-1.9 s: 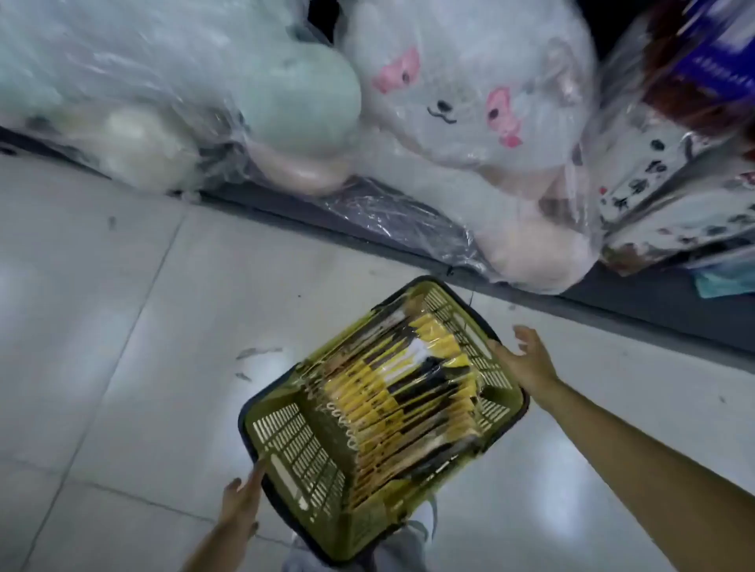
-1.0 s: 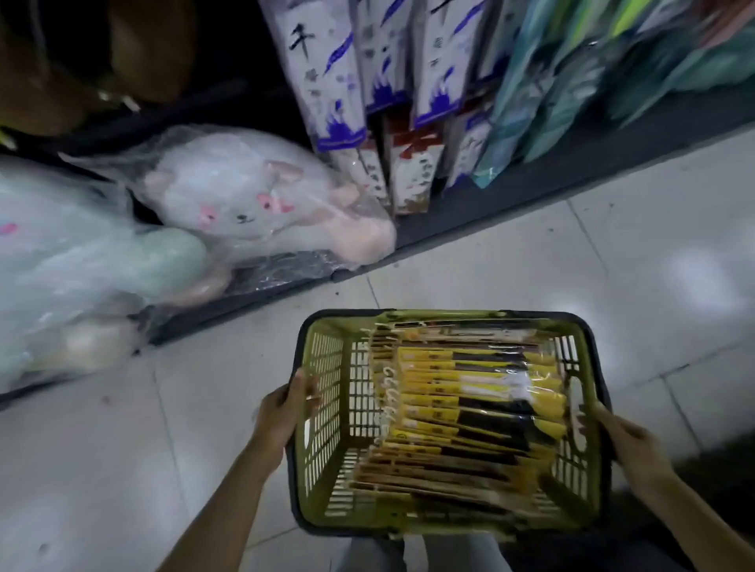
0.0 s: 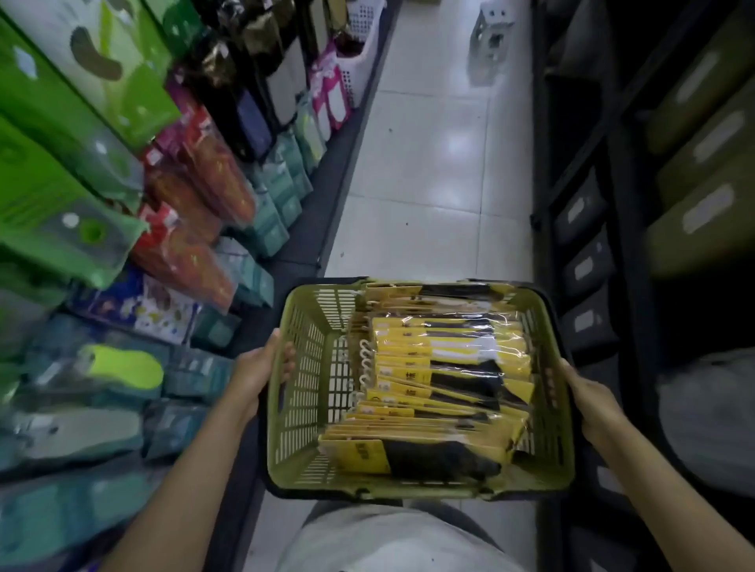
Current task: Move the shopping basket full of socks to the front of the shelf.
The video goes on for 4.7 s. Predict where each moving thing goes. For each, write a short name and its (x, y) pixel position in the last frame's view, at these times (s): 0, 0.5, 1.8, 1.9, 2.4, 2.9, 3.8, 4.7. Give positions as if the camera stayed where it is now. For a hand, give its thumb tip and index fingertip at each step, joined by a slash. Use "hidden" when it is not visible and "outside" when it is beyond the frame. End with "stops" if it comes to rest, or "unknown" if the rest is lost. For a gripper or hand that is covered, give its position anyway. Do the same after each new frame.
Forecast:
green shopping basket: (418, 387) (449, 184) outside outside outside outside outside (417, 29)
black socks in yellow pack: (410, 458) (441, 207) outside outside outside outside outside (434, 14)
left hand: (281, 331)/(296, 350) (348, 117)/(357, 136) outside outside outside outside outside (404, 27)/(408, 28)
right hand: (556, 360)/(544, 379) (561, 155)/(548, 171) outside outside outside outside outside outside

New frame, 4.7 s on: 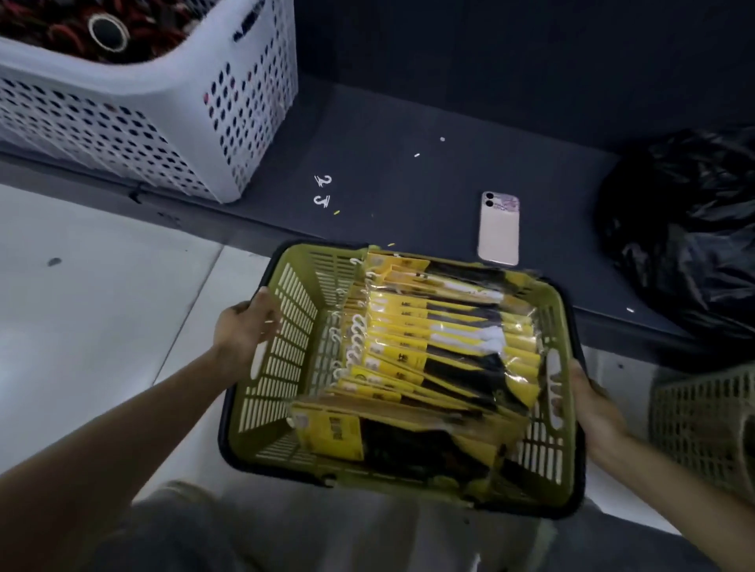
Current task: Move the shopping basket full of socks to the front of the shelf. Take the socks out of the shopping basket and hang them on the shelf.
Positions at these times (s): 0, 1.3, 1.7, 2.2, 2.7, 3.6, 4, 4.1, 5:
black socks in yellow pack: (395, 446) (440, 334) (499, 283) (505, 263) outside outside outside outside outside
left hand: (267, 286)/(282, 310) (385, 323)/(359, 287) (469, 273)/(459, 216) (488, 245)/(476, 189) outside unknown
right hand: (570, 361)/(546, 379) (454, 353)/(468, 357) (496, 283)/(532, 227) (527, 213)/(561, 176) outside outside outside outside unknown

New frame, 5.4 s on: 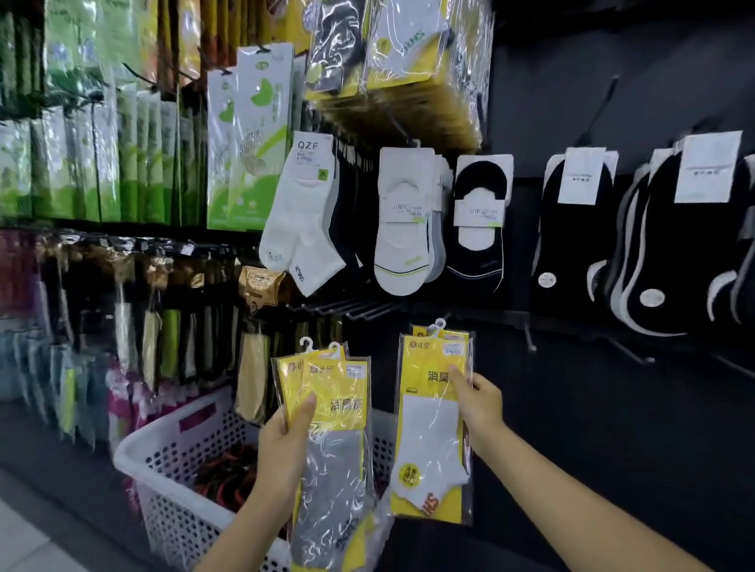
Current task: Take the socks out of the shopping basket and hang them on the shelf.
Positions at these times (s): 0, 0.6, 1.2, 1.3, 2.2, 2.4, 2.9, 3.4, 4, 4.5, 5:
white socks with red lettering in yellow pack: (433, 427) (442, 351) (442, 351) (442, 351) hidden hidden hidden hidden hidden hidden hidden
grey socks in yellow pack: (333, 466) (382, 486) (442, 489) (447, 478) (436, 402) (438, 396) (444, 343) hidden hidden hidden hidden
black socks in yellow pack: hidden (335, 392) (374, 460) (364, 458) (350, 449) (372, 454) (434, 458) (439, 438) (429, 403) stops
left hand: (315, 392)/(309, 388) (369, 404)/(368, 402) (363, 392)/(369, 400) (348, 389)/(358, 404) (331, 385)/(340, 397) (354, 389)/(361, 389) (413, 391)/(415, 391) (405, 387)/(400, 377) (423, 451)/(412, 438) outside outside
right hand: (448, 367)/(446, 386) (453, 391)/(446, 398) (468, 398)/(460, 397) (476, 389)/(467, 390) (465, 371)/(474, 379) (463, 384)/(466, 391) (457, 396)/(453, 399) (456, 374)/(455, 389) (499, 462)/(497, 461) outside outside

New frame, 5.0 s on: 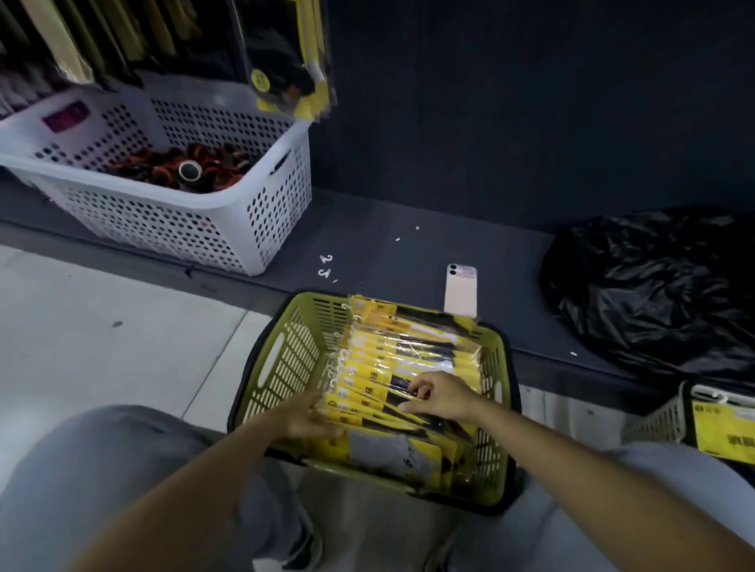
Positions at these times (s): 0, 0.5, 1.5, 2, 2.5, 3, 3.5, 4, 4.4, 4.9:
grey socks in yellow pack: (380, 454) (384, 439) (396, 331) (331, 154) (254, 61) (275, 28) outside outside hidden hidden
black socks in yellow pack: hidden hidden hidden hidden (136, 80) (98, 73) (144, 79) (243, 90) (257, 24) (280, 10)
black socks in yellow pack: hidden hidden hidden hidden hidden hidden hidden (111, 47) (102, 70) (100, 73)
left hand: (343, 433)/(338, 400) (355, 400)/(338, 367) (392, 329)/(387, 302) (329, 114)/(314, 94) (105, 11)/(107, 80) (55, 12)/(76, 74) (96, 9)/(133, 74) outside/(121, 62) (73, 10)/(86, 75) (68, 16)/(93, 71)
right hand: (398, 407)/(408, 386) (387, 421)/(398, 388) (412, 311)/(419, 282) (357, 102)/(372, 84) outside outside outside/(231, 12) (256, 0)/(259, 4) outside outside/(320, 5)

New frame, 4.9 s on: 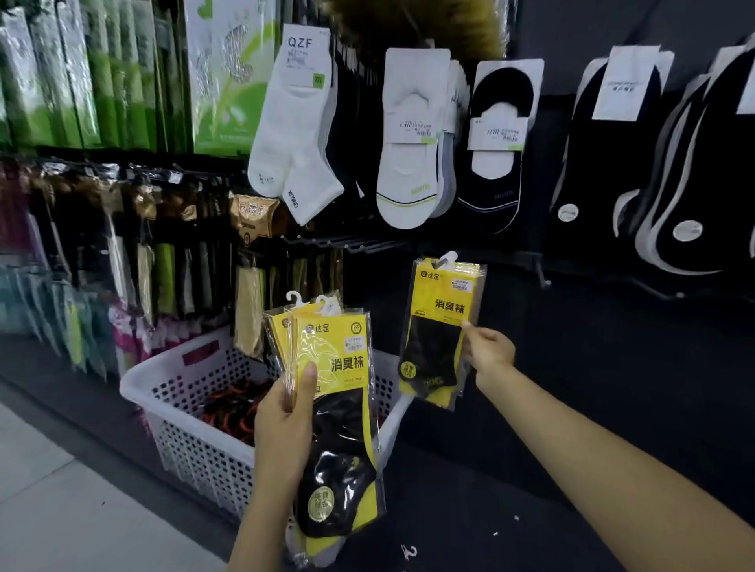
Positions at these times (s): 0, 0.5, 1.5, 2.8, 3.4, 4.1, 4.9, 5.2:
black socks in yellow pack: (439, 335) (448, 306) hidden hidden hidden hidden hidden hidden
black socks in yellow pack: (336, 430) (396, 445) (440, 361) (445, 291) hidden hidden hidden hidden
black socks in yellow pack: hidden hidden (339, 441) (446, 425) (435, 352) (448, 310) hidden hidden
black socks in yellow pack: hidden hidden (288, 336) (354, 397) (332, 403) (392, 413) (433, 371) (439, 352)
left hand: (312, 364)/(312, 406) (379, 371)/(382, 373) (304, 369)/(296, 414) (329, 369)/(341, 365) (295, 372)/(310, 369) (371, 375)/(385, 384) (397, 367)/(397, 349) (409, 356)/(400, 343)
right hand: (462, 323)/(466, 330) (417, 359)/(423, 360) (458, 298)/(453, 301) (473, 336)/(467, 332) (453, 290)/(453, 299) (419, 341)/(408, 347) (449, 307)/(444, 312) (450, 316)/(446, 329)

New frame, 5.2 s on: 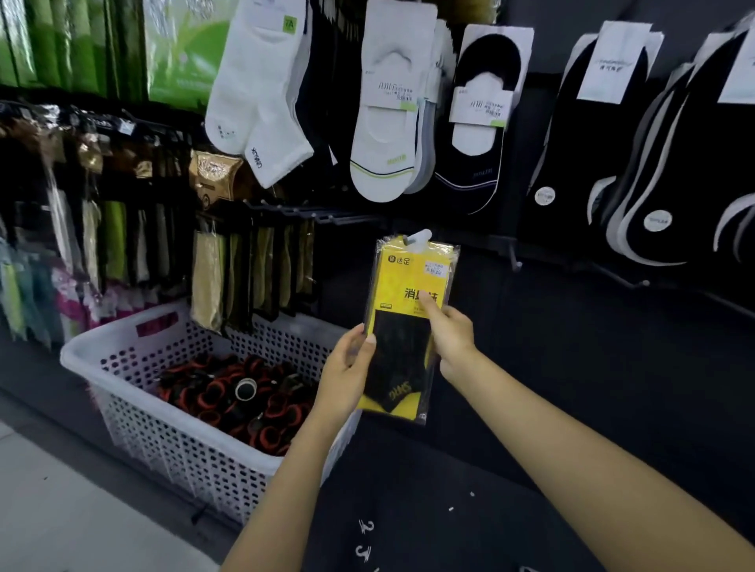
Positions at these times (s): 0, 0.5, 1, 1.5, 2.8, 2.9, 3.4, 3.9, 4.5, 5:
white socks with green lettering in yellow pack: hidden hidden outside outside (432, 392) (424, 369) (405, 325) (415, 306) (427, 245) (427, 245)
black socks in yellow pack: hidden hidden outside outside (344, 410) (329, 396) (306, 385) (332, 392) (415, 367) (407, 339)
left hand: (374, 334)/(367, 321) (405, 470)/(405, 463) outside outside (336, 361)/(334, 344) (319, 350)/(315, 333) (294, 346)/(290, 334) (323, 354)/(320, 339) (374, 363)/(370, 335) (358, 375)/(366, 364)
right hand: (419, 295)/(415, 309) (477, 498)/(467, 495) outside outside (456, 332)/(441, 332) (453, 308)/(439, 310) (426, 278)/(424, 296) (437, 303)/(439, 308) (445, 303)/(438, 294) (424, 292)/(429, 301)

